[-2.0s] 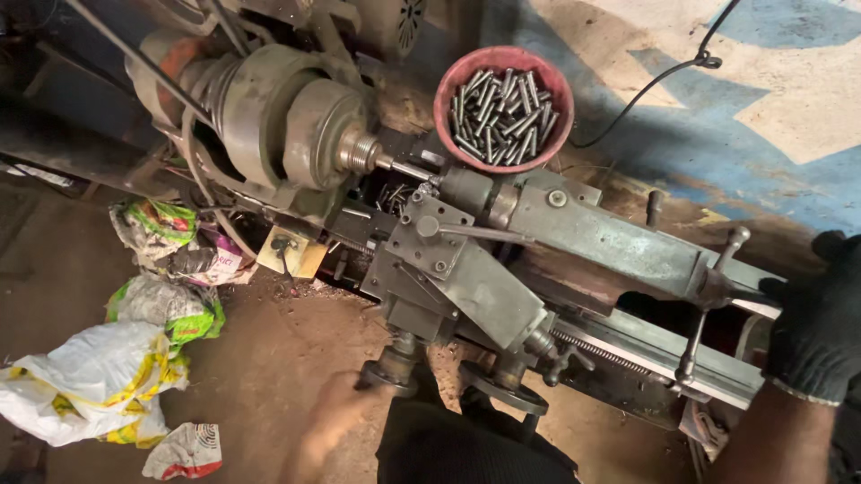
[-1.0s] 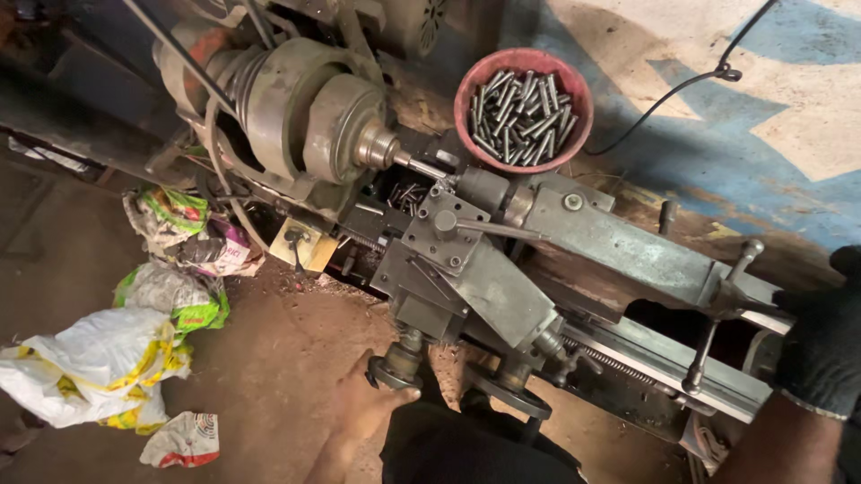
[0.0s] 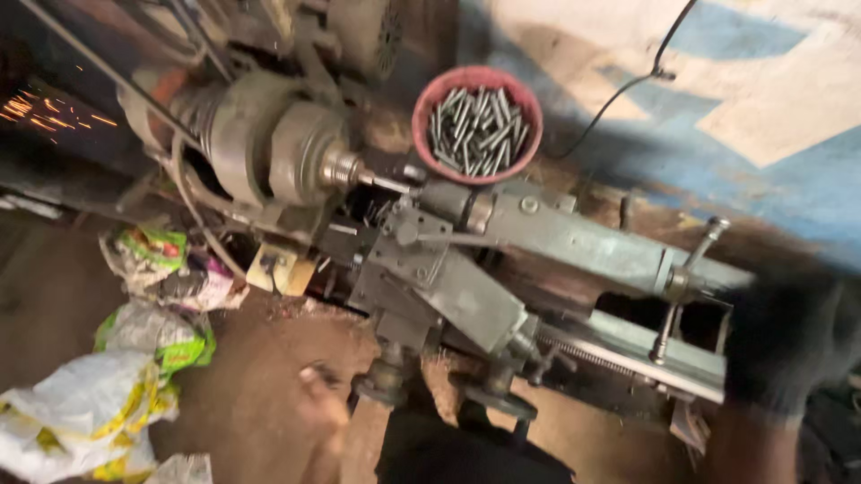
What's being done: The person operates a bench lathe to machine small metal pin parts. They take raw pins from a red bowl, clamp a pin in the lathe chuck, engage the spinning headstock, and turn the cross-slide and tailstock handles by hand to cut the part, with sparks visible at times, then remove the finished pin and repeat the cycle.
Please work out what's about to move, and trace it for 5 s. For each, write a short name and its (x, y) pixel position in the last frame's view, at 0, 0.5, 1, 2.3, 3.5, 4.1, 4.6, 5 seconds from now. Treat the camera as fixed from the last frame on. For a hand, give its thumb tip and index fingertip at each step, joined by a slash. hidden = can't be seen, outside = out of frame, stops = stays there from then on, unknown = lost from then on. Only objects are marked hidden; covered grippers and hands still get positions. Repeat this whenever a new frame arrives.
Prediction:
spoked tailstock handle: (683, 285) (675, 290) (668, 294) (680, 286) (697, 283) (711, 286) stops
left hand: (307, 364)/(324, 361) (452, 131)/(444, 117) (450, 119)/(443, 111) (384, 183)/(384, 184) (409, 409)/(398, 412) (384, 400)/(387, 379) (417, 411)/(358, 376) (358, 382)/(401, 395)
right hand: (774, 281)/(781, 286) (681, 317)/(666, 318) (669, 319)/(636, 317) (679, 280)/(695, 234) (798, 256)/(798, 247) (764, 278)/(804, 264) (773, 276)/(797, 268) (783, 270)/(794, 265)

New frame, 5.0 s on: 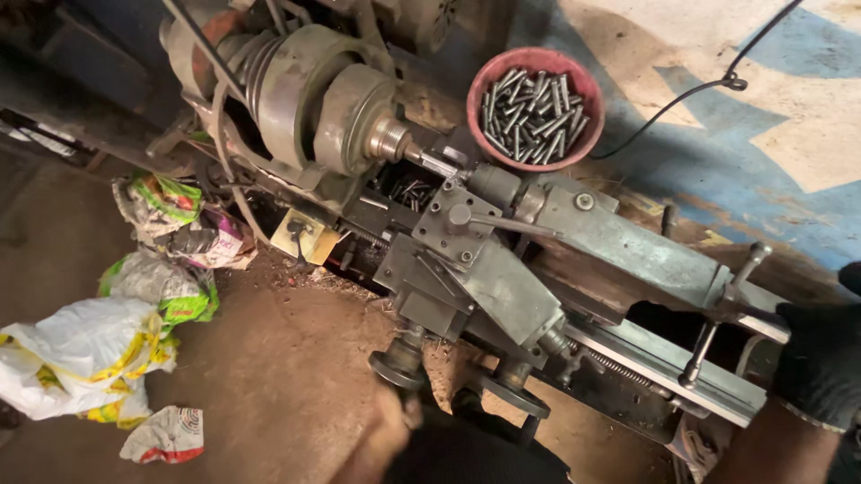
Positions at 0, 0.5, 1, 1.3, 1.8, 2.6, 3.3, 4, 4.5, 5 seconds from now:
spoked tailstock handle: (729, 304) (724, 298) (709, 299) (700, 305) (707, 307) (708, 303) (712, 308) (723, 308) stops
left hand: (364, 357)/(406, 375) (338, 315)/(332, 323) (497, 123)/(492, 111) (490, 130)/(483, 108) (414, 167)/(425, 161) (408, 161)/(407, 163) (381, 359)/(373, 380) (387, 379)/(385, 358) (412, 389)/(364, 349) (334, 366)/(368, 368)
right hand: (813, 299)/(825, 295) (711, 382)/(706, 368) (694, 319)/(663, 330) (686, 321)/(653, 333) (696, 314)/(720, 280) (803, 362)/(797, 351) (833, 275)/(813, 264) (823, 272)/(813, 263) (805, 274)/(800, 267) (793, 274)/(796, 268)

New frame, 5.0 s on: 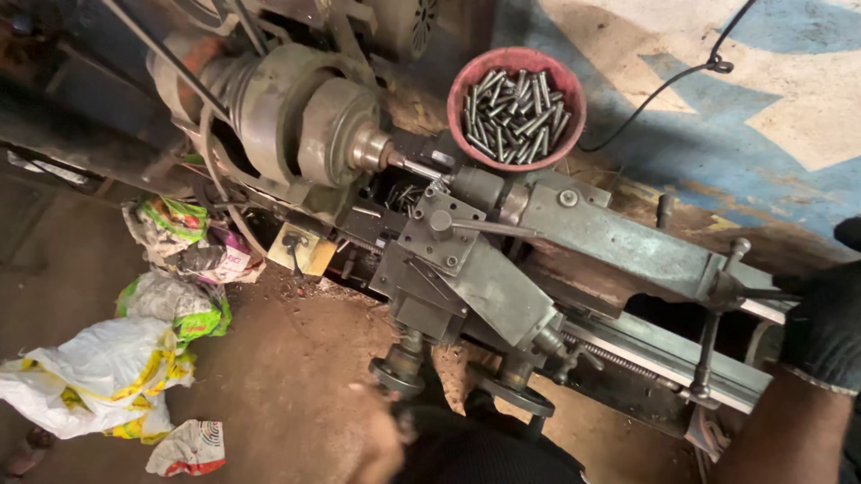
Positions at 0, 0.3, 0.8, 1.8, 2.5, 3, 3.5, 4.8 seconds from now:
spoked tailstock handle: (725, 292) (720, 289) (707, 289) (706, 294) (707, 289) (712, 287) (718, 291) (726, 290)
left hand: (342, 374)/(377, 374) (328, 345)/(348, 339) (465, 143)/(482, 139) (408, 174)/(415, 168) (405, 169)/(413, 168) (412, 170)/(418, 156) (373, 356)/(377, 366) (423, 394)/(368, 355)
right hand: (800, 256)/(802, 250) (780, 325)/(790, 318) (696, 299)/(652, 309) (674, 300)/(677, 303) (712, 273)/(722, 238) (770, 375)/(775, 355) outside/(824, 243) (780, 275)/(812, 257)

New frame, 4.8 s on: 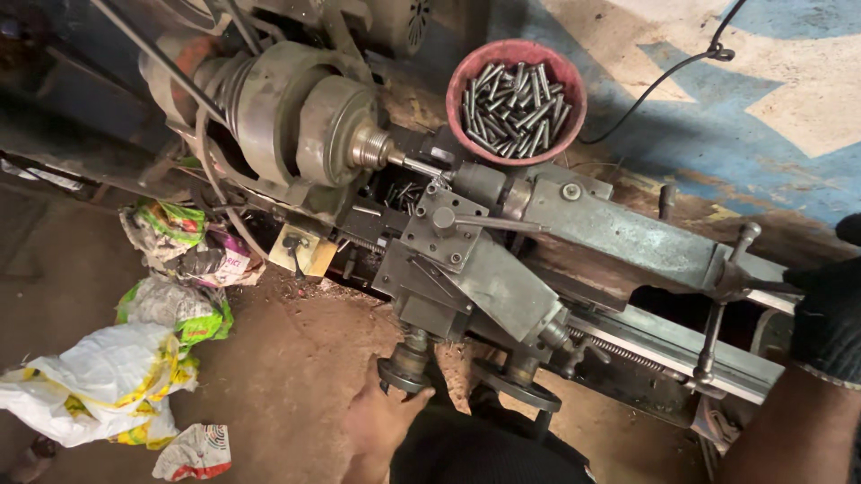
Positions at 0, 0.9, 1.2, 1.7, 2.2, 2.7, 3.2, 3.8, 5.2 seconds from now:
spoked tailstock handle: (729, 280) (723, 279) (712, 280) (710, 285) (706, 285) (704, 283) (707, 280) (715, 287) (730, 281)
left hand: (428, 392)/(371, 355) (345, 356)/(357, 358) (330, 301)/(318, 308) (464, 128)/(466, 130) (469, 122)/(467, 123) (406, 174)/(415, 166) (402, 173)/(410, 172) (355, 291)/(346, 284) (423, 391)/(374, 355)
right hand: (784, 264)/(815, 245) (663, 285)/(689, 285) (811, 216)/(845, 205) (696, 267)/(723, 226) (687, 267)/(713, 230) (693, 266)/(707, 234) (769, 356)/(739, 346) outside/(835, 275) outside/(838, 255)

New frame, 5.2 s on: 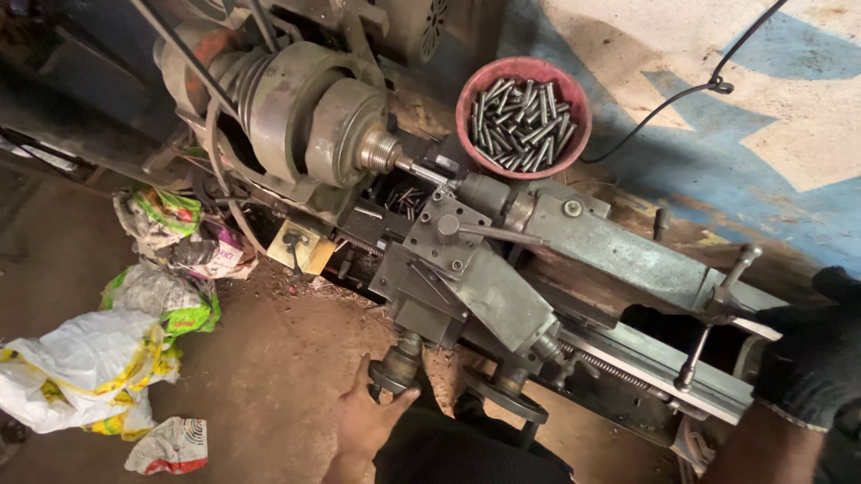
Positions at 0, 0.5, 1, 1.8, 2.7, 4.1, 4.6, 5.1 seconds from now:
spoked tailstock handle: (717, 305) (710, 310) (697, 306) (686, 312) (703, 306) (713, 300) stops
left hand: (411, 396)/(364, 357) (335, 370)/(360, 373) (334, 251)/(327, 248) (447, 126)/(451, 122) (401, 173)/(406, 174) (401, 376)/(386, 361) (378, 375)/(397, 360) (413, 396)/(357, 349)
right hand: (842, 302)/(820, 287) (675, 341)/(687, 334) (822, 263)/(824, 258) (657, 300)/(677, 268) (725, 393)/(728, 368) (731, 305)/(664, 338) (736, 305)/(668, 338) (742, 303)/(674, 339)

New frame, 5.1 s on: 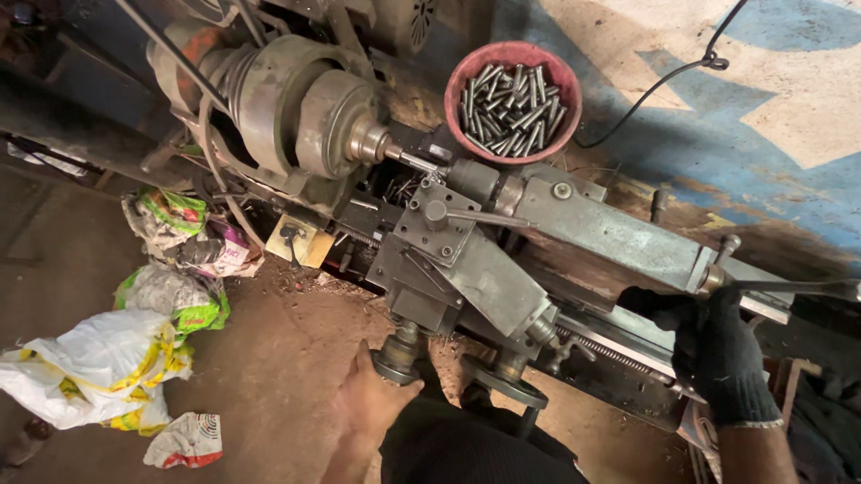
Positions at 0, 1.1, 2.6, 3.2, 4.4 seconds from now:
spoked tailstock handle: (716, 282) (713, 284) (694, 289) (697, 287) (711, 288)
small steel pin: hidden hidden (442, 118) (418, 166) (415, 163)
left hand: (416, 386)/(359, 341) (320, 343)/(317, 326) (440, 107)/(445, 107) (389, 168)/(404, 165) (371, 359)/(367, 381)
right hand: (744, 284)/(675, 322) (772, 226)/(783, 216) (685, 277)/(694, 248) (678, 283)/(692, 250) (701, 308)/(654, 344)

